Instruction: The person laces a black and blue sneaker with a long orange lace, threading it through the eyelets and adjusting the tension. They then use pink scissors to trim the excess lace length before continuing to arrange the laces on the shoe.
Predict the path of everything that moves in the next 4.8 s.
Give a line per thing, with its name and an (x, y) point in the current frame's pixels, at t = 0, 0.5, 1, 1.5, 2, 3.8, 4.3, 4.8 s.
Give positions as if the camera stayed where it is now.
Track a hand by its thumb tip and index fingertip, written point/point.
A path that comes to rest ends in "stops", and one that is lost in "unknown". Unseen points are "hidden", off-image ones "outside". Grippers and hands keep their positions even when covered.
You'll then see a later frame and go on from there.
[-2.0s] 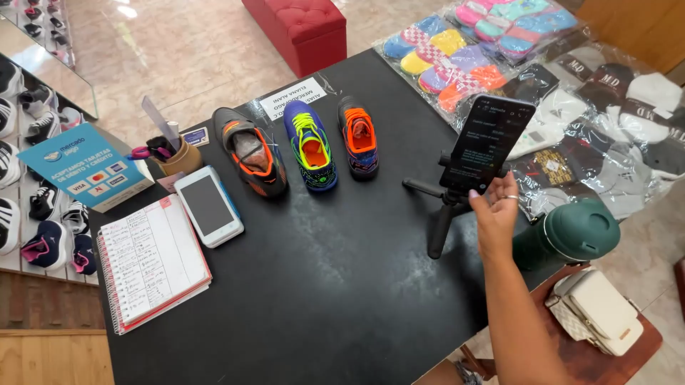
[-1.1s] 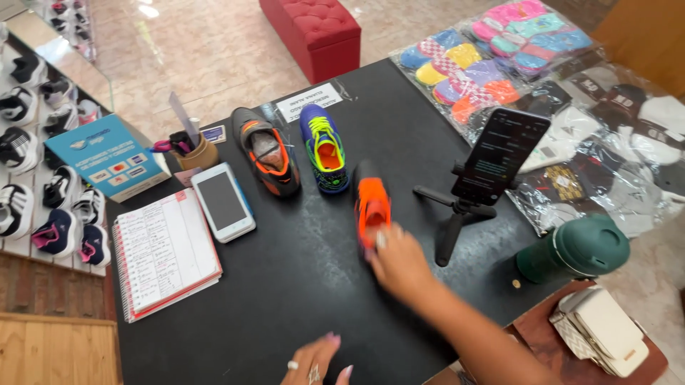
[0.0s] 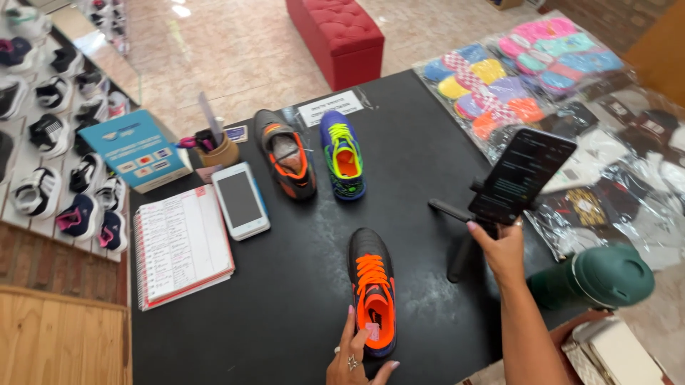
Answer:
black and blue sneaker with orange lining: (371, 291) (368, 283) (362, 271) (356, 318) (348, 332) outside outside outside
orange shoelace: (370, 273) (365, 266) (360, 260) (355, 310) (343, 319) outside outside outside
smartphone on black tripod: (508, 195) (484, 162) (400, 230) stops
left hand: (397, 363)/(370, 330) (387, 344)/(369, 325) (377, 332)/(363, 326) (367, 356)/(356, 344) (360, 362)/(334, 342) outside outside outside
right hand: (471, 223)/(495, 206) (452, 187)/(457, 181) (409, 297)/(413, 259) (378, 343)/(367, 334) (377, 356)/(363, 340) unknown

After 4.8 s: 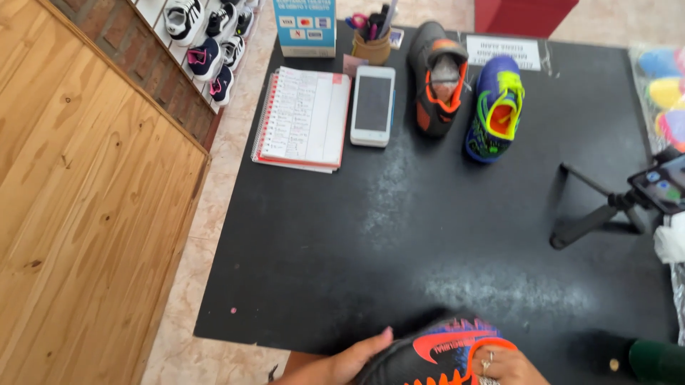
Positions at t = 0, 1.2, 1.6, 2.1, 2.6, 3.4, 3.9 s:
black and blue sneaker with orange lining: (439, 355) (382, 281) (406, 287) (403, 324) (432, 352) (403, 286) (380, 281)
orange shoelace: (441, 380) (382, 299) (404, 335) (376, 384) outside (442, 301) (373, 320)
left hand: (392, 336)/(419, 360) (336, 285)/(388, 282) (362, 325)/(394, 296) (342, 356)/(390, 315) outside/(404, 312) (372, 318)/(382, 286) (335, 301)/(379, 292)
right hand: (473, 370)/(468, 378) (501, 227)/(509, 215) (435, 350)/(433, 335) outside outside (471, 305)/(462, 305) outside/(406, 377)

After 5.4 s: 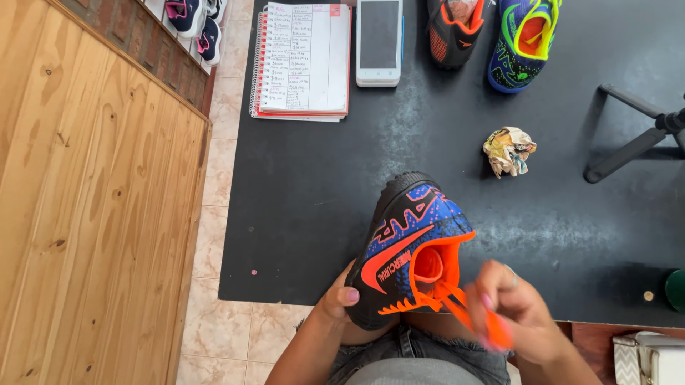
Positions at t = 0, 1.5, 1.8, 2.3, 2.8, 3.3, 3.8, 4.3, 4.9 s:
black and blue sneaker with orange lining: (407, 248) (429, 261) (414, 259) (419, 257) (423, 253) (415, 263) stops
orange shoelace: (444, 299) (450, 269) (421, 265) (436, 255) (436, 263) (423, 266) (419, 268) (415, 275) (408, 278)
left hand: (359, 292)/(402, 248) (401, 281)/(401, 256) (380, 264)/(377, 248) (419, 252)/(396, 263) (430, 258)/(406, 267) (407, 265)/(395, 279) (406, 252)/(392, 265) (393, 280)/(375, 296) (383, 300)/(366, 316)
right hand: (498, 327)/(496, 312) (483, 246)/(478, 274) (460, 208)/(448, 231) (531, 235)/(525, 263) (524, 246)/(523, 233) (433, 214)/(425, 205) (425, 212)/(432, 206) (427, 214)/(430, 208) (441, 213)/(413, 204)

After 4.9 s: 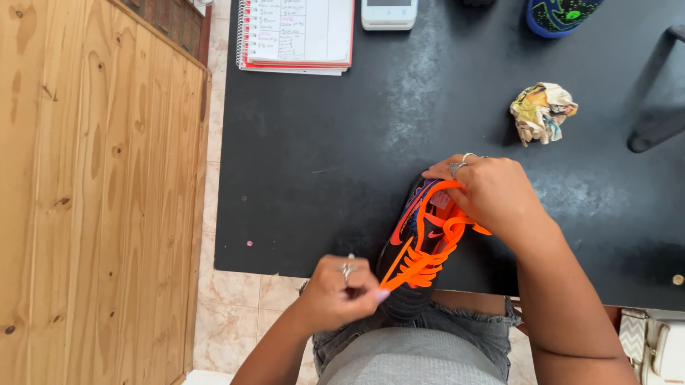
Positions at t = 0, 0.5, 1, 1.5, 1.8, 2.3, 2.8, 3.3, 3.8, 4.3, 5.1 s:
black and blue sneaker with orange lining: (422, 244) (425, 248) (423, 249) (427, 250) (429, 250) (437, 238) (436, 245) (418, 227) (413, 226) stops
orange shoelace: (417, 264) (423, 267) (418, 266) (426, 268) (426, 269) (460, 234) (445, 256) (385, 198) (383, 203) (402, 242) (397, 241)
left hand: (389, 287)/(370, 302) (420, 243)/(400, 251) (393, 240)/(372, 259) (411, 238)/(392, 260) (371, 201)/(366, 202) (463, 263)/(443, 252) (452, 251)/(430, 259) (426, 238)/(409, 248) (435, 249)/(412, 248) (420, 281)/(400, 266) (424, 295)/(394, 274)
right hand: (460, 187)/(429, 176) (447, 192)/(443, 180) (443, 197)/(445, 187) (443, 193)/(448, 190) (442, 195)/(438, 178) (488, 261)/(485, 259) (464, 242)/(458, 224) (436, 250)/(444, 239) (434, 247)/(441, 233) (436, 247)/(444, 238) (436, 240)/(440, 232)

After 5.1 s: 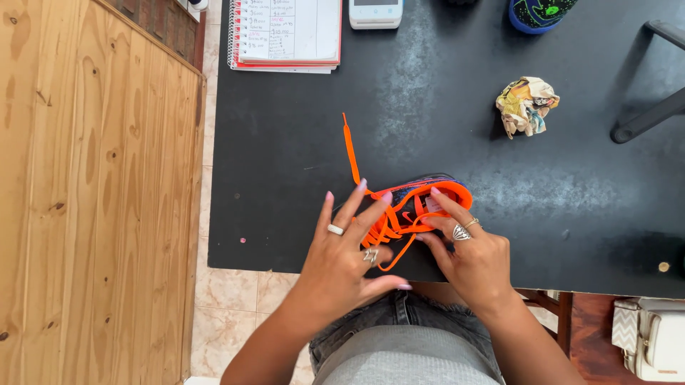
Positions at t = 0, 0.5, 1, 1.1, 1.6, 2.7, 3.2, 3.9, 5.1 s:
black and blue sneaker with orange lining: (398, 216) (395, 216) (396, 218) (397, 218) (395, 217) (417, 209) (419, 209) (414, 216) (413, 213)
orange shoelace: (385, 230) (384, 219) (387, 225) (388, 225) (384, 218) (431, 246) (433, 248) (406, 230) (438, 203)
left hand: (412, 282)/(383, 262) (412, 290)/(392, 289) (430, 251)/(397, 245) (427, 245)/(395, 240) (419, 255)/(406, 267) (431, 223)/(423, 219) (429, 221)/(427, 215) (376, 203)/(387, 198) (400, 223)/(402, 220)
right hand: (424, 230)/(428, 221) (430, 228)/(430, 225) (427, 231)/(431, 227) (427, 230)/(431, 227) (430, 227)/(432, 229) (455, 228)/(453, 225) (447, 222)/(459, 240) (403, 273)/(434, 251) (538, 110)/(541, 111)

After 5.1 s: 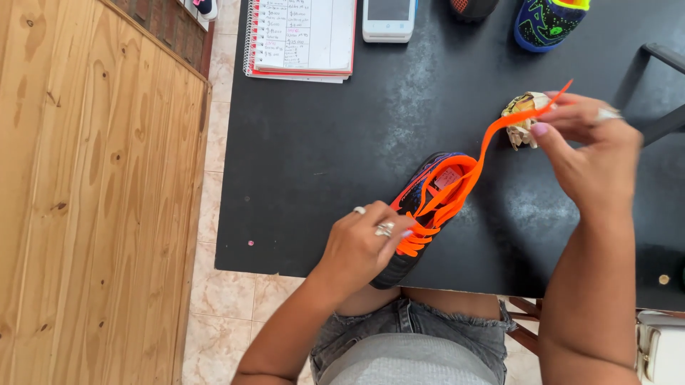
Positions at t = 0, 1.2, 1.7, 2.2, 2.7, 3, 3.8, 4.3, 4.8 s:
black and blue sneaker with orange lining: (422, 216) (415, 218) (416, 222) (419, 225) (423, 223) (421, 230) stops
orange shoelace: (444, 209) (421, 225) (424, 227) (423, 235) (424, 243) (422, 244) stops
left hand: (408, 225)/(410, 223) (412, 207)/(380, 223) (409, 232)/(390, 246) (410, 216)/(390, 233) (411, 266)/(388, 273) (421, 228)/(395, 241) (413, 230)/(396, 245) (406, 237)/(386, 232) (408, 221)/(387, 237)
right hand: (542, 121)/(544, 121) (469, 170)/(434, 183) (465, 174)/(438, 178) (463, 177)/(433, 181) (476, 182)/(433, 186) (472, 180)/(434, 186) (458, 182)/(434, 186) stops

